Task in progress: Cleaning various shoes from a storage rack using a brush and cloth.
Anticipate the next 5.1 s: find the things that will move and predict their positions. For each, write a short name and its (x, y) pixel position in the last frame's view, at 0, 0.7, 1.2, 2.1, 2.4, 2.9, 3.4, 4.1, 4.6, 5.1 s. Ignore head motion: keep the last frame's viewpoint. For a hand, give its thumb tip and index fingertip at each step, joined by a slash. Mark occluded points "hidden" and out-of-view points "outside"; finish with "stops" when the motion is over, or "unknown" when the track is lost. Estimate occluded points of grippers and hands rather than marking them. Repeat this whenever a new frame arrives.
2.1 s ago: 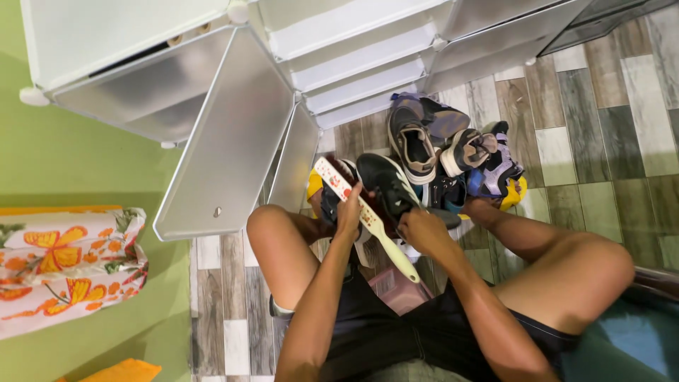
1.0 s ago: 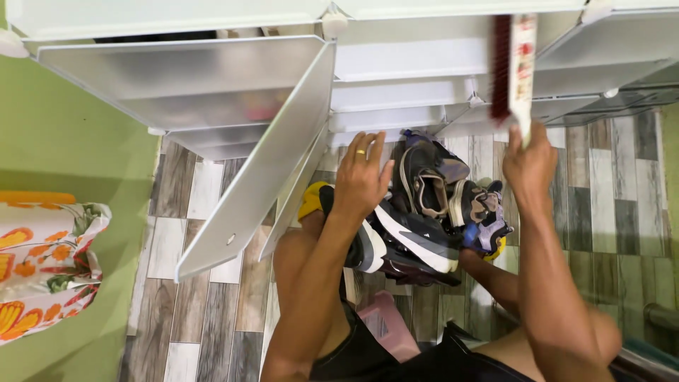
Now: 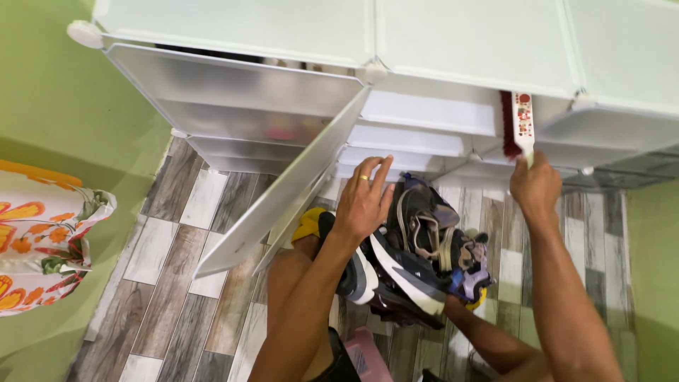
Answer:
white floral brush with red bristles: (520, 129) (420, 143) (485, 181) (421, 133) (385, 141) (428, 202) (383, 185) (373, 184) (476, 220) (477, 282)
left hand: (391, 186)/(386, 157) (376, 175)/(367, 147) (382, 185)/(378, 157) (337, 172)/(332, 138) (334, 173)/(328, 137) (341, 190)/(340, 166) (346, 186)/(334, 169) (337, 179)/(334, 169) (354, 205)/(356, 193) (354, 259)/(342, 250)
right hand: (518, 158)/(528, 158) (438, 183)/(443, 169) (506, 229)/(513, 220) (424, 134)/(428, 128) (396, 157)/(402, 146) (456, 235)/(464, 225) (403, 199)/(408, 187) (375, 192)/(380, 183) (480, 303)/(479, 289) (464, 302)/(461, 296)

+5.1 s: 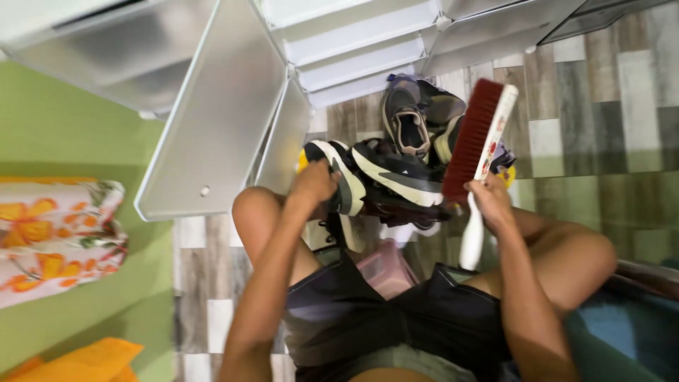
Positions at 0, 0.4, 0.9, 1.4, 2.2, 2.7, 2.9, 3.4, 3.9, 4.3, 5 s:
white floral brush with red bristles: (482, 159) (459, 159) (444, 171) (439, 177) (440, 173) (442, 170) (469, 166) (458, 180) (461, 177) (472, 167) (465, 155)
black sneaker with white stripes: (398, 175) (398, 175) (398, 175) (398, 175) (398, 175) (399, 184) (403, 195) (410, 207) (415, 205) (423, 200) (423, 187)
black sneaker with white stripes: (336, 177) (331, 180) (341, 189) (353, 189) (354, 199) (342, 196) (340, 188) (375, 164) (370, 171) (363, 178) (379, 157)
left hand: (339, 175)/(328, 171) (355, 202)/(335, 179) (365, 207)/(363, 178) (390, 214)/(390, 194) (399, 210)/(382, 180) (400, 200)/(378, 202) (390, 210)/(377, 206) (378, 217)/(392, 191) (383, 218)/(366, 197) (378, 211)/(348, 177) (379, 197)/(389, 171)
right hand: (469, 184)/(468, 179) (451, 184)/(454, 170) (441, 190)/(438, 178) (440, 194)/(434, 182) (445, 192)/(438, 184) (446, 194)/(434, 184) (457, 186)/(458, 173) (450, 178)/(440, 198) (439, 184)/(446, 188) (451, 179)/(454, 181) (452, 184)/(452, 175)

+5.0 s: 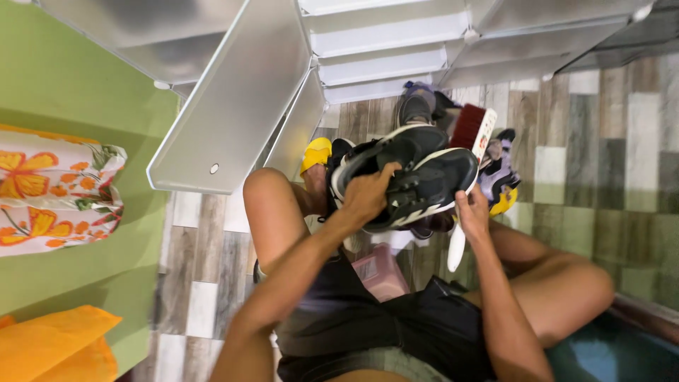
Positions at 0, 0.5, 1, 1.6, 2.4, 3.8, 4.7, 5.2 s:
white floral brush with red bristles: (472, 164) (451, 155) (458, 164) (467, 177) (476, 186) (477, 188) (442, 165) (435, 150)
black sneaker with white stripes: (426, 189) (385, 171) (411, 168) (402, 184) (409, 191) (406, 201) (365, 157) (358, 145)
black sneaker with white stripes: (387, 157) (352, 128) (343, 123) (383, 140) (395, 151) (388, 160) (354, 118) (349, 109)
left hand: (382, 190)/(396, 166) (355, 165)/(368, 146) (348, 167)/(350, 132) (376, 144)/(365, 127) (374, 173)/(383, 163) (378, 182)/(388, 180) (357, 154)/(364, 147) (351, 148)/(357, 143)
right hand: (455, 190)/(457, 183) (427, 173)/(437, 171) (454, 165)/(447, 176) (445, 180)/(448, 181) (449, 187)/(457, 190) (450, 194)/(454, 192) (413, 188)/(446, 157) (410, 181)/(446, 150)

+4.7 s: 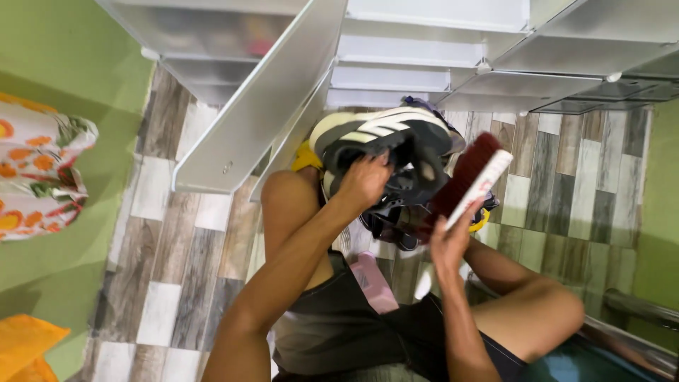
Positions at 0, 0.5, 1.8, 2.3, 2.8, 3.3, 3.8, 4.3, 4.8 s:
white floral brush with red bristles: (467, 202) (467, 189) (416, 168) (368, 158) (486, 203) (456, 211) (433, 213) stops
black sneaker with white stripes: (408, 189) (409, 175) (378, 189) (388, 204) (407, 204) (402, 212) (395, 228) stops
black sneaker with white stripes: (382, 141) (381, 132) (356, 135) (400, 142) (391, 148) (372, 173) (377, 189) (386, 183) (387, 180)
left hand: (381, 178)/(387, 172) (377, 172)/(383, 167) (376, 171)/(382, 164) (388, 176)/(397, 163) (390, 180)/(392, 180) (384, 198)/(387, 194) (394, 206)/(385, 204) (368, 144)/(369, 176) (390, 191)/(386, 184)
right hand: (433, 219)/(473, 196) (437, 213)/(477, 190) (414, 205)/(434, 164) (413, 192)/(391, 156) (469, 207)/(476, 203) (404, 224)/(434, 212) (405, 234)/(419, 217) stops

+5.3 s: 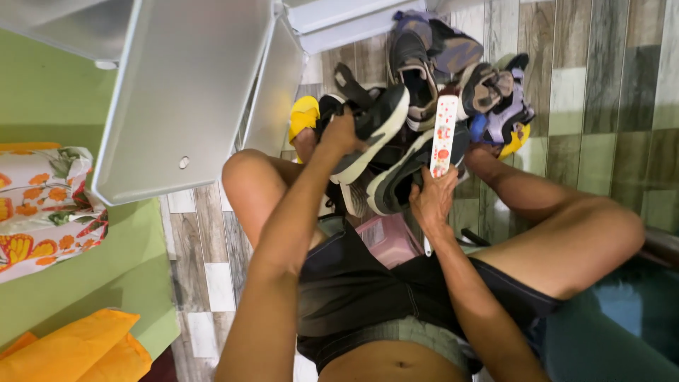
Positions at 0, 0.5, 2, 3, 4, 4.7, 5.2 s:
white floral brush with red bristles: (441, 152) (459, 136) (551, 139) (377, 99) (441, 117) (489, 136) (400, 182)
black sneaker with white stripes: (408, 175) (418, 176) (421, 170) (327, 150) (298, 143) (397, 102) (361, 83)
black sneaker with white stripes: (369, 129) (400, 127) (371, 121) (375, 132) (331, 85) (321, 83) (310, 78)
left hand: (363, 149)/(351, 106) (406, 158)/(405, 139) (378, 160)/(395, 136) (367, 161)/(370, 156) (339, 132)/(342, 126) (337, 130)/(341, 116) (330, 105)/(328, 85)
right hand: (416, 186)/(425, 166) (432, 179)/(440, 155) (515, 165)/(530, 147) (385, 113)/(373, 88) (440, 133)/(451, 90) (458, 159)/(476, 146) (403, 202)/(415, 186)

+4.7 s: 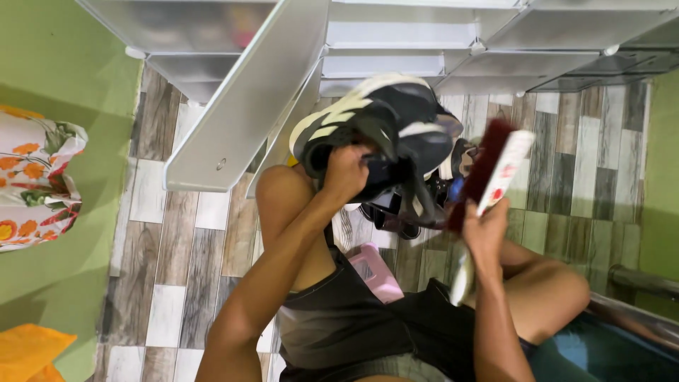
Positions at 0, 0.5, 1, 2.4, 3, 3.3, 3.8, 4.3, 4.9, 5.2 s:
white floral brush with red bristles: (489, 191) (405, 219) (420, 204) (413, 193) (466, 195) (444, 185) (394, 192) (414, 182) (402, 192) (431, 182)
black sneaker with white stripes: (422, 151) (388, 130) (362, 125) (357, 152) (389, 168) (400, 175) (421, 171) (439, 181) (428, 175) (407, 205)
black sneaker with white stripes: (361, 122) (346, 116) (351, 192) (346, 210) (356, 126) (371, 136) (371, 133) (372, 139) stops
left hand: (366, 163)/(371, 152) (358, 141)/(358, 125) (327, 144)/(336, 137) (341, 146)/(345, 148) (363, 159)/(365, 145) (374, 171)/(384, 152) (375, 180)/(387, 159) (376, 179)/(389, 163) (374, 176)/(382, 167) (378, 176)/(388, 168)
right hand: (463, 205)/(477, 197) (405, 237)/(418, 224) (410, 217)/(421, 211) (407, 203)/(413, 192) (449, 211)/(460, 203) (429, 213)/(443, 209) (404, 230)/(416, 215) (419, 215)/(433, 203) (406, 227)/(420, 212) (418, 210)/(430, 195)

